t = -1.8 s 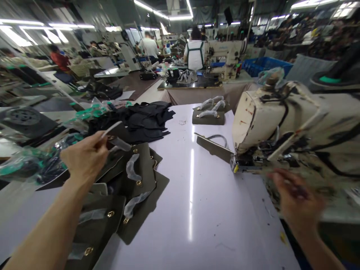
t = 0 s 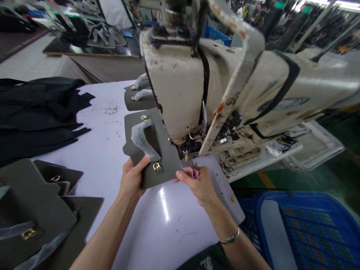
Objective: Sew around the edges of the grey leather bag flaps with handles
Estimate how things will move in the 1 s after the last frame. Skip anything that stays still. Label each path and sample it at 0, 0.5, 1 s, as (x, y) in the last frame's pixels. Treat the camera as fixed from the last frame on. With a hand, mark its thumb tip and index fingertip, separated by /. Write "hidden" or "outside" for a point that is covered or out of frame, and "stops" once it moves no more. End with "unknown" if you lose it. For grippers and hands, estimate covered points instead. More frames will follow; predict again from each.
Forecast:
pink thread snips: (195, 171) (191, 180) (184, 184)
grey leather flap with handle: (151, 148) (139, 172) (130, 194)
left hand: (151, 155)/(148, 152) (136, 187)/(137, 183) (119, 207)/(123, 201)
right hand: (176, 173)/(175, 178) (168, 185)/(169, 181) (160, 191)/(161, 181)

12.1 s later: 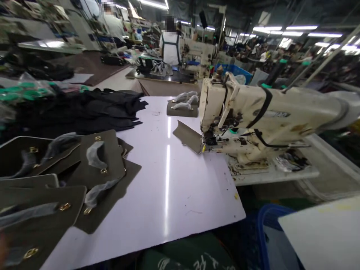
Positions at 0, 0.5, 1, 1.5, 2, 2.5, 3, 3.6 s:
pink thread snips: hidden hidden (230, 175) (205, 167) (212, 155) (212, 150) (211, 151) (208, 153)
grey leather flap with handle: (100, 156) (98, 155) (145, 163) (183, 169) (182, 139) (185, 131) stops

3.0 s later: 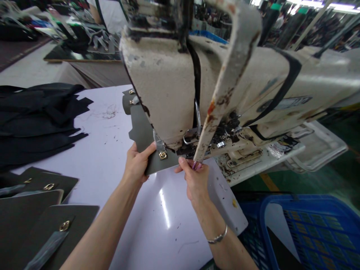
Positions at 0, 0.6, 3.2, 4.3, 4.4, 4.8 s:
pink thread snips: (197, 165) (193, 169) (199, 164) (158, 162) (159, 159) (152, 177)
grey leather flap with handle: (151, 143) (151, 140) (138, 187) (155, 180) stops
grey leather flap with handle: (155, 149) (155, 149) (155, 149) (133, 148) (132, 148) (101, 101)
left hand: (158, 143)/(152, 137) (159, 142)/(152, 137) (183, 188)/(187, 197) (133, 146)/(137, 139) (132, 148)/(137, 140) (118, 108)/(125, 96)
right hand: (181, 156)/(177, 169) (178, 157)/(174, 170) (185, 159)/(192, 171) (162, 151)/(149, 155) (163, 149)/(152, 153) (154, 162)/(142, 172)

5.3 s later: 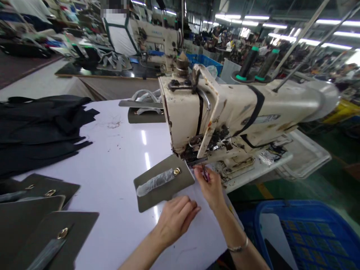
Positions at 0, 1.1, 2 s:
left hand: (193, 203)/(193, 204) (185, 184)/(186, 185) (187, 184)/(192, 189)
right hand: (196, 171)/(193, 172) (191, 176)/(189, 176) unknown

